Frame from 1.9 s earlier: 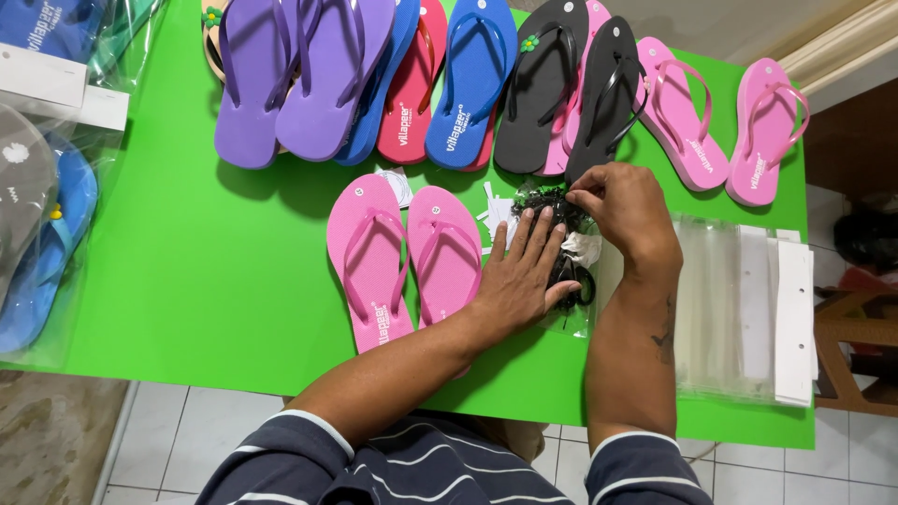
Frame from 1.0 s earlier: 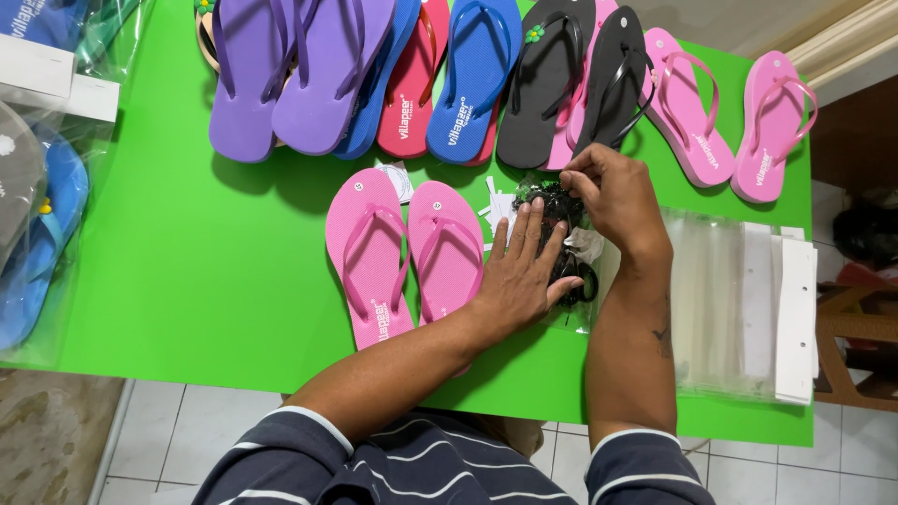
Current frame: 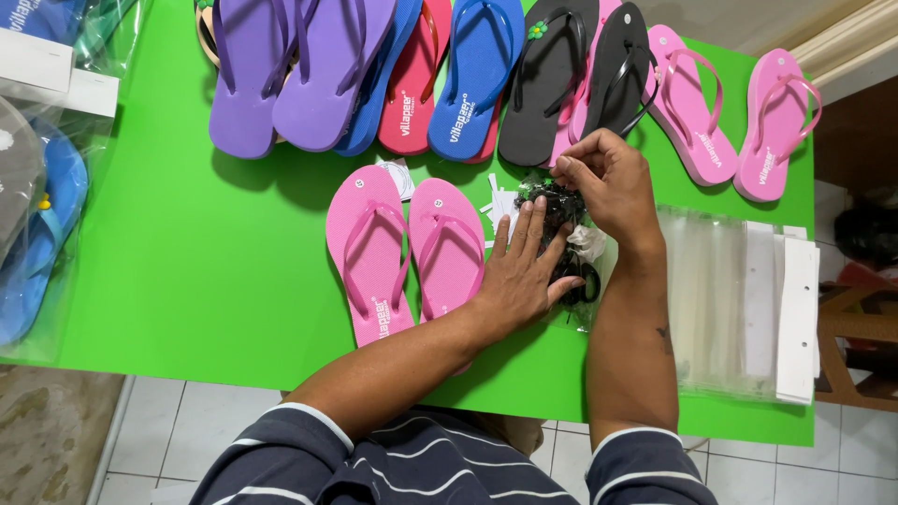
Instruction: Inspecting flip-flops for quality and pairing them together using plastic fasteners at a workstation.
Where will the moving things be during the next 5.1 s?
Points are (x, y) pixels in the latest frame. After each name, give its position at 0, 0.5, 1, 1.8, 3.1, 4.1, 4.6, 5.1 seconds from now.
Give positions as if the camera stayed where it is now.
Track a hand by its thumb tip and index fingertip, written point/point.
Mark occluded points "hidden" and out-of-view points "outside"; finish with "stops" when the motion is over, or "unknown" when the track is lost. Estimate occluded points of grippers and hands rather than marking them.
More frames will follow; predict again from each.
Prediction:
thin black plastic fastener: hidden hidden hidden hidden (593, 153) (489, 188) (501, 176) (469, 216)
left hand: (583, 281)/(567, 226) (582, 282)/(568, 224) (583, 283)/(567, 225) (582, 283)/(565, 226) (626, 289)/(602, 260) (439, 211)/(432, 220) (415, 206)/(416, 224) (441, 229)/(435, 230)
right hand: (558, 159)/(564, 154) (596, 150)/(603, 147) (577, 184)/(576, 175) (563, 174)/(569, 169) (598, 156)/(601, 156) (536, 172)/(540, 174) (579, 156)/(582, 153) (503, 222)/(504, 194)

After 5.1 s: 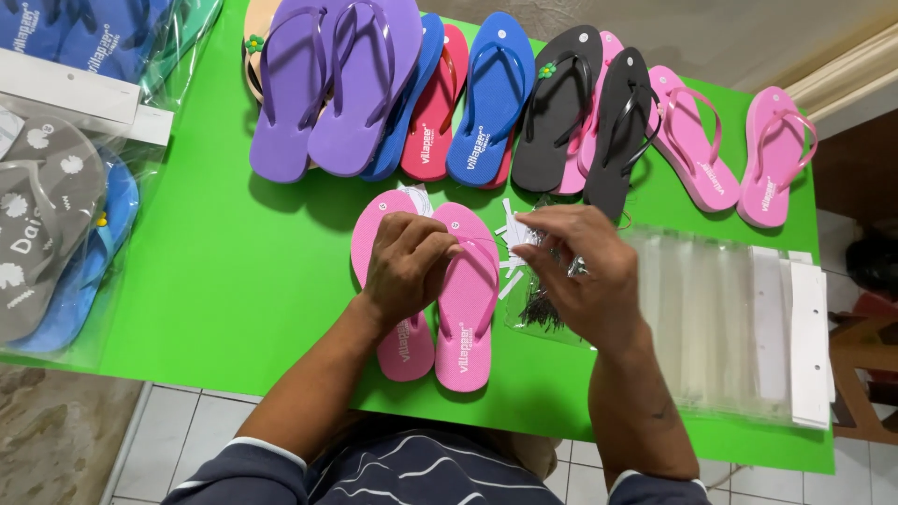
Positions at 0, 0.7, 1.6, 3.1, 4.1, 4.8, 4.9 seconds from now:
thin black plastic fastener: (487, 234) (455, 272) (435, 273) (452, 265) stops
left hand: (460, 247)/(453, 248) (411, 243)/(404, 240) (424, 270)/(417, 258) (447, 249)/(447, 246) (447, 264)/(442, 241) stops
right hand: (519, 238)/(520, 213) (479, 276)/(487, 276) (448, 274)/(450, 273) (462, 281)/(455, 271) (456, 269)/(458, 261) stops

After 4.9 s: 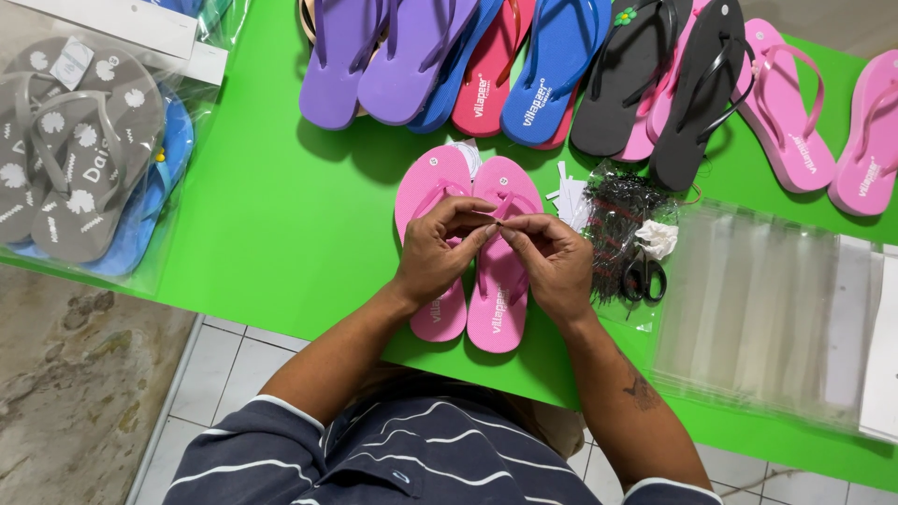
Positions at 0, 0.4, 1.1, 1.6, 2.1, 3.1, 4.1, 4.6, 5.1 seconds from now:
left hand: (496, 226)/(496, 203) (493, 229)/(500, 218) (494, 220)/(496, 217) (498, 221)/(499, 217) (493, 216)/(496, 213) (493, 219)/(496, 220) (496, 221)/(498, 222) (496, 221)/(498, 224) (493, 216)/(497, 215)

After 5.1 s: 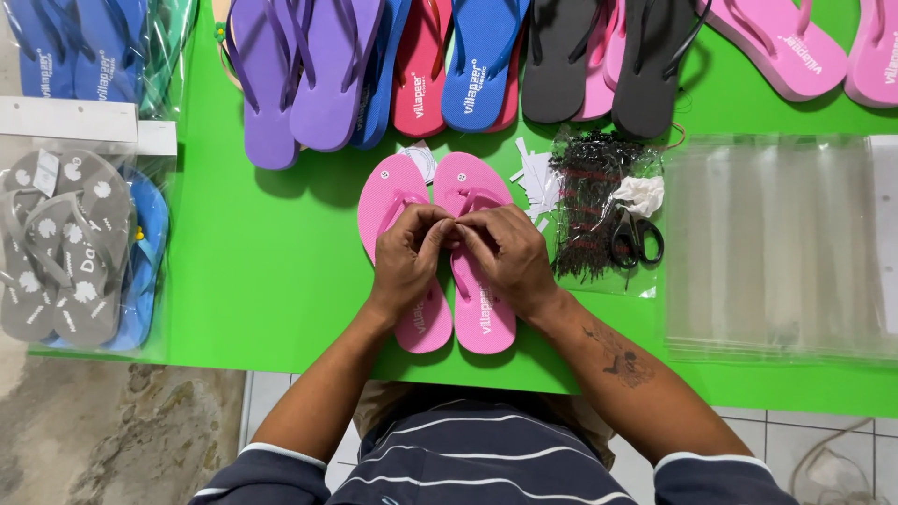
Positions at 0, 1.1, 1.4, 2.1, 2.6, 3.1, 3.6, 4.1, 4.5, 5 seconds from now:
pink flip-flop: (403, 252) (403, 252) (403, 252) (403, 252) (403, 252) (393, 256) (404, 261) (383, 111) outside (424, 9)
pink flip-flop: (477, 252) (477, 252) (477, 252) (477, 252) (477, 252) (470, 251) (479, 256) (483, 102) outside outside
left hand: (447, 218)/(451, 216) (445, 218)/(447, 215) (443, 217)/(446, 215) (443, 216)/(446, 215) (446, 218)/(449, 217) (467, 240)/(399, 184) (443, 241)/(431, 199) (435, 77)/(436, 38) outside (499, 91)/(486, 55)
right hand: (459, 224)/(460, 223) (459, 226)/(458, 221) (457, 225)/(454, 217) (455, 220)/(452, 216) (456, 224)/(456, 221) (493, 200)/(492, 192) (522, 194)/(518, 184) (541, 203)/(531, 191) (509, 217)/(506, 212) (492, 218)/(491, 210)

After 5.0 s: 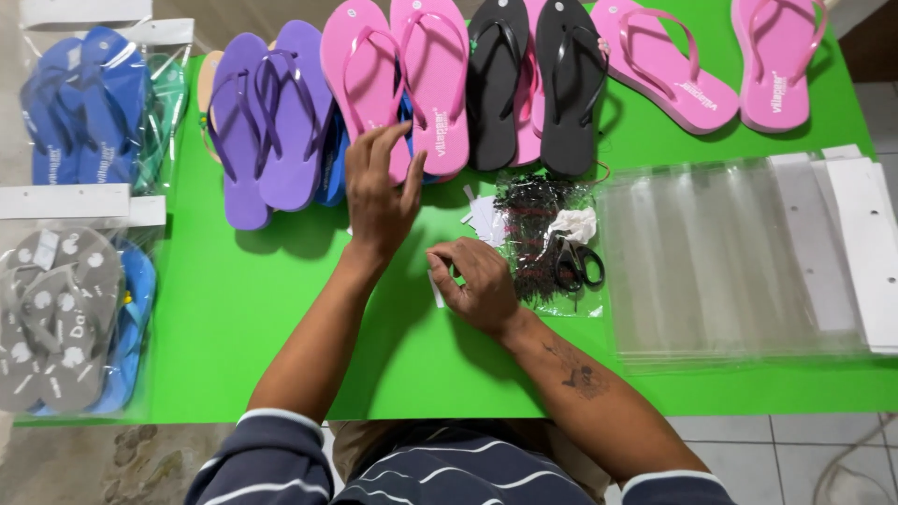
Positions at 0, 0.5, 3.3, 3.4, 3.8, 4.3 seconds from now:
clear plastic bag with white header: (759, 261) (759, 261) hidden hidden (328, 314) (316, 319)
left hand: (423, 152)/(406, 125) (425, 255)/(399, 219) (322, 347)/(341, 340) (283, 343)/(298, 336) (213, 312)/(216, 327) (395, 322)/(369, 267)

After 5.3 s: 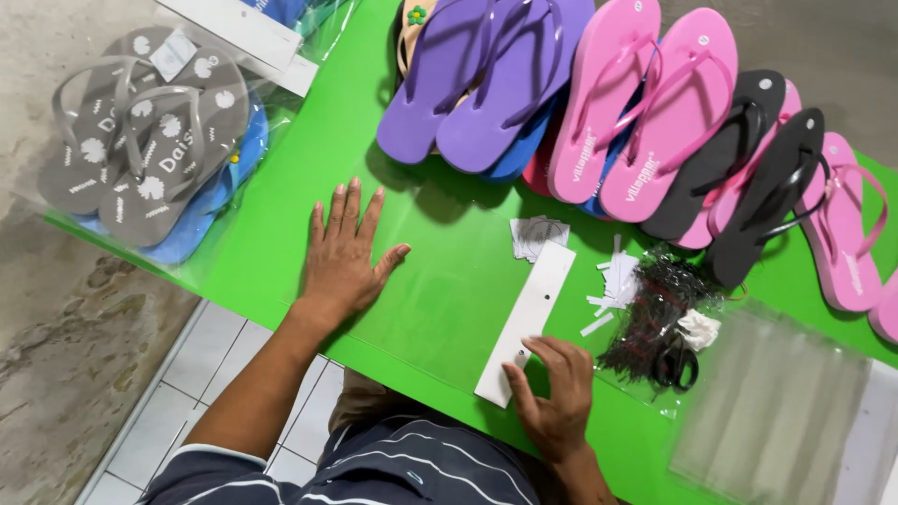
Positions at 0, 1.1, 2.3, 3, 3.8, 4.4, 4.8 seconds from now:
pink flip-flop: (603, 97) (595, 101) (595, 108) (677, 43) (696, 45) (691, 43) (631, 63)
pink flip-flop: (671, 114) (671, 114) (664, 121) (808, 76) (840, 84) (831, 88) (763, 120)
left hand: (404, 246)/(378, 188) (593, 192)/(577, 196) (587, 201)/(572, 195) (682, 201)/(653, 190) (692, 215)/(668, 186) (691, 223)/(679, 190) (633, 245)/(624, 218)
right hand: (509, 367)/(528, 349) (554, 419)/(562, 401) (642, 200)/(644, 201) (732, 215)/(737, 204) (736, 233)/(743, 219) (731, 232)/(734, 218) (784, 244)/(743, 220)

